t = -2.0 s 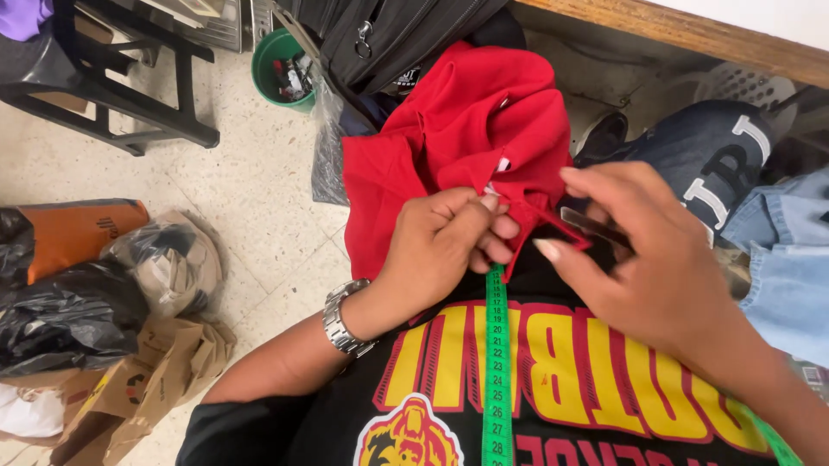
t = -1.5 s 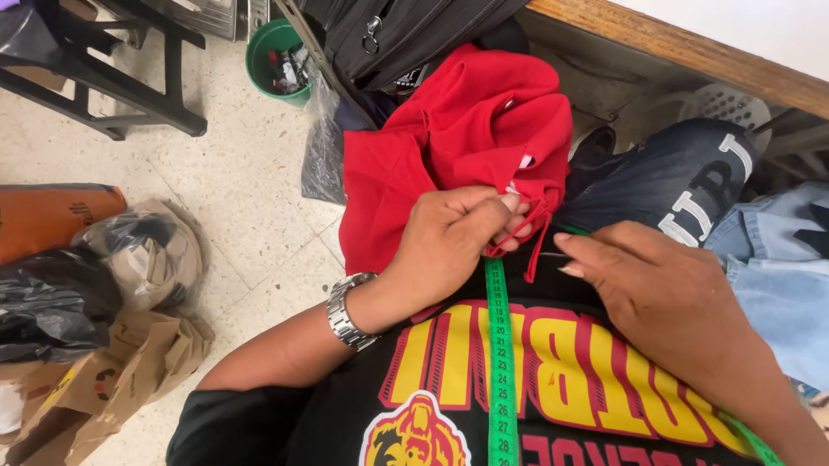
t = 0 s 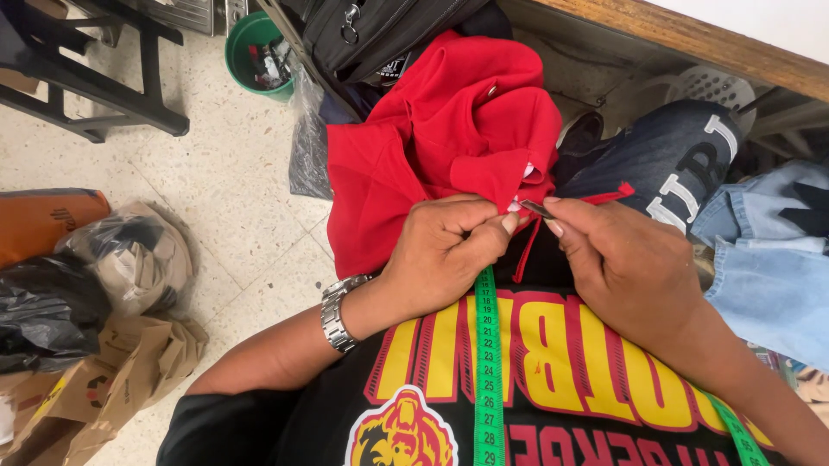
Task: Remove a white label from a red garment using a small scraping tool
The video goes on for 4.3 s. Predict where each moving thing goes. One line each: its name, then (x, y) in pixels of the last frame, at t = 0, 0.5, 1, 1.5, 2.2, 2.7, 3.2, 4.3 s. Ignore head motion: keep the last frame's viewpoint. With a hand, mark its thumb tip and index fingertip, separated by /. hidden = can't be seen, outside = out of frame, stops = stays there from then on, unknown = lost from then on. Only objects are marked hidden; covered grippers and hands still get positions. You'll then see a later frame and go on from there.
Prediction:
small metal scraping blade: (536, 210) (526, 210) (534, 217) (520, 219) (521, 221) (521, 220) (514, 221) hidden
left hand: (517, 219)/(481, 257) (519, 226)/(467, 253) (513, 239)/(500, 265) (496, 231)/(508, 244) (493, 241)/(507, 246) (492, 236)/(495, 252) (484, 240)/(475, 261) (455, 190)/(451, 206)
right hand: (557, 225)/(552, 203) (559, 229)/(542, 207) (556, 240)/(545, 213) (558, 238)/(536, 212) (563, 237)/(537, 216) (561, 238)/(533, 214) (554, 241)/(527, 215) (532, 196)/(550, 168)

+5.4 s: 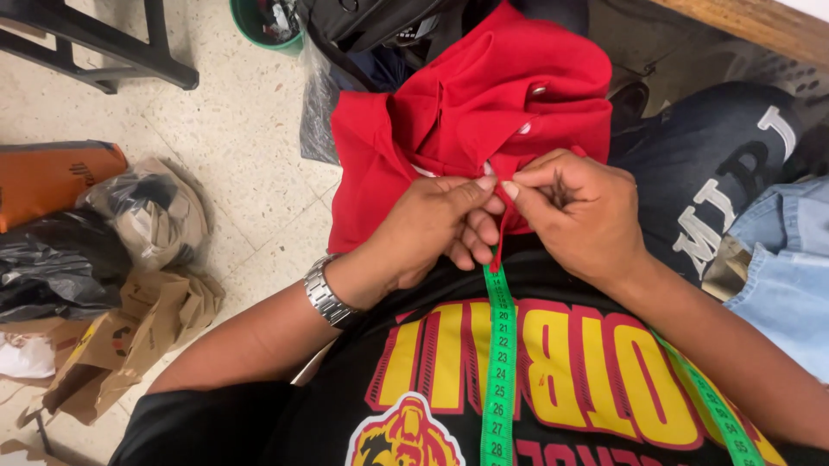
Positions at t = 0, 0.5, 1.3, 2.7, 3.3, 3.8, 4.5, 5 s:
red garment: (469, 119) (491, 127) (460, 131) (448, 143) stops
small metal scraping blade: hidden hidden (591, 194) (567, 206) (576, 198) (569, 198) (558, 198) (545, 202)
left hand: (491, 181)/(501, 210) (505, 202)/(515, 220) (545, 182)/(555, 196) (540, 215)/(539, 250) (525, 210)/(531, 241) (530, 200)/(549, 210) (520, 204)/(508, 226) (502, 199)/(518, 209)
right hand: (513, 182)/(514, 176) (527, 194)/(530, 186) (624, 215)/(617, 189) (600, 230)/(590, 199) (609, 231)/(600, 203) (540, 265)/(536, 262) (564, 211)/(560, 182) (560, 215)/(555, 198)

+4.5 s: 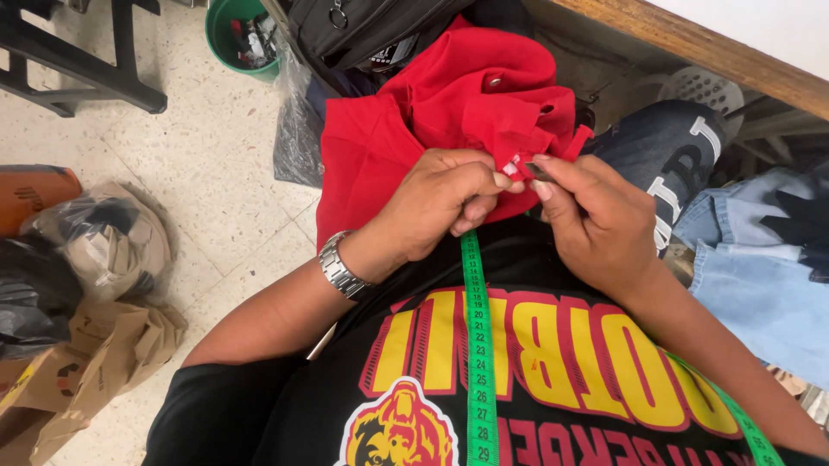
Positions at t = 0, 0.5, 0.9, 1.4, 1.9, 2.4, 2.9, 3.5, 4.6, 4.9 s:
red garment: (446, 124) (446, 126) (445, 126) (445, 127) (443, 128) (447, 130) (456, 124) (454, 139) (454, 146) (452, 151)
small metal scraping blade: (538, 172) (528, 174) (527, 176) (529, 178) (529, 190) (535, 190) (527, 153) (525, 203) (528, 242) (537, 242)
left hand: (507, 175)/(497, 195) (490, 173)/(504, 182) (496, 176)/(496, 190) (504, 179)/(496, 198) (500, 195)/(512, 208) (497, 217)/(504, 236) (495, 180)/(462, 127) (493, 203)/(506, 195) (525, 233)/(500, 247) (528, 224)/(519, 241)
right hand: (543, 183)/(539, 157) (541, 185)/(536, 169) (549, 189)/(539, 176) (547, 190)/(537, 177) (553, 209)/(544, 189) (546, 199)/(538, 184) (525, 170)/(523, 149) (541, 213)/(523, 192) (534, 249)/(561, 200) (556, 255)/(592, 219)

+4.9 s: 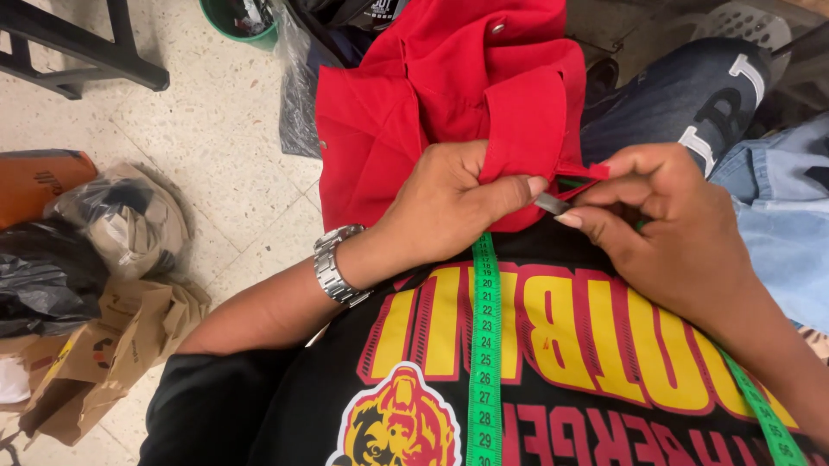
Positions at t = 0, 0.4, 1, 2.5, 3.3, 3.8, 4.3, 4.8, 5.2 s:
red garment: (456, 106) (460, 107) (456, 110) (454, 100) (469, 106) (474, 108) (473, 110) (469, 103) (467, 96)
small metal scraping blade: (552, 205) (552, 218) (551, 232) hidden hidden (532, 234) (536, 240) (528, 244) (527, 243)
left hand: (541, 184)/(532, 203) (541, 191)/(537, 201) (538, 189)/(522, 204) (522, 248)/(494, 163) (520, 231)/(480, 216) (526, 200)/(484, 221) (531, 194)/(482, 212) (527, 178)/(471, 194) (525, 174)/(496, 187)
right hand: (573, 217)/(614, 176) (572, 234)/(602, 214) (575, 255)/(580, 221) (532, 197)/(551, 194) (530, 231)/(522, 227) (547, 252)/(523, 241) (552, 261)/(527, 245) (551, 265)/(524, 250) (548, 263)/(521, 243)

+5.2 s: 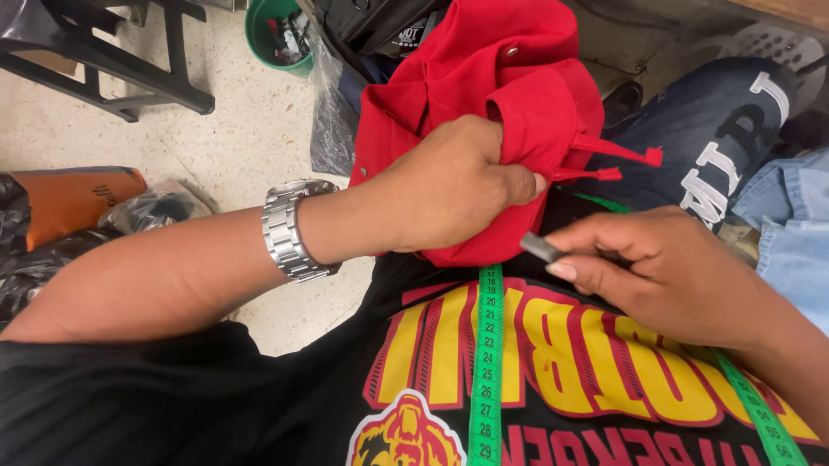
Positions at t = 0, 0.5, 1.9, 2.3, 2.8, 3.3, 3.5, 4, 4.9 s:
red garment: (482, 110) (483, 109) (474, 115) (476, 130) (502, 129) (498, 123) (492, 125) (488, 118) (481, 134)
small metal scraping blade: (540, 249) (539, 252) hidden hidden hidden (553, 214) (555, 207) (548, 214) (547, 208)
left hand: (537, 181)/(508, 193) (538, 172)/(491, 182) (443, 247)/(411, 229) (442, 201)/(396, 234) (506, 200)/(510, 167) (531, 207)/(552, 164) (527, 222)/(548, 182) (546, 204)/(563, 140) (526, 198)/(536, 153)
right hand: (560, 268)/(534, 249) (561, 273)/(535, 258) (540, 134)/(569, 157) (544, 124)/(572, 150) (529, 200)/(544, 209) (558, 229)/(547, 219) (564, 221)/(547, 214) (567, 225)/(544, 218) (565, 221)/(535, 210)

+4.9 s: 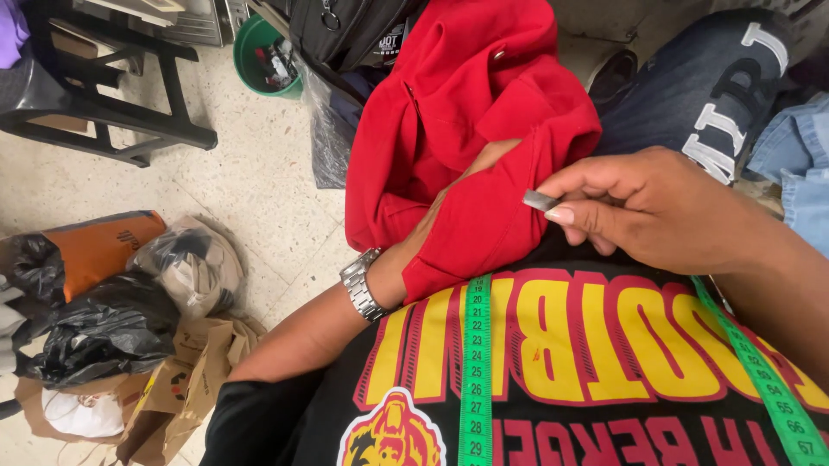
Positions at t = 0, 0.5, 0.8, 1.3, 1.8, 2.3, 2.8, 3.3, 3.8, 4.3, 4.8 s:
small metal scraping blade: (540, 201) (544, 201) (547, 203) (543, 202) (539, 205) (535, 193) (499, 213) (519, 231) (532, 249) (528, 255) (520, 257)
left hand: (518, 194)/(523, 146) (527, 193)/(527, 143) (531, 193)/(532, 147) (516, 179)/(523, 140) (515, 184)/(522, 140) (469, 178)/(462, 159) (477, 217)/(489, 213) (503, 219)/(505, 226) (510, 219)/(484, 245) (507, 221)/(468, 251) (505, 214)/(482, 247)
right hand: (559, 212)/(528, 205) (564, 213)/(531, 205) (564, 219)/(533, 206) (564, 221)/(532, 201) (562, 227)/(538, 194) (555, 209)/(529, 201) (515, 221)/(488, 215) (538, 247)/(510, 233) (560, 267)/(529, 256) (549, 271)/(524, 265) (542, 274)/(518, 265)

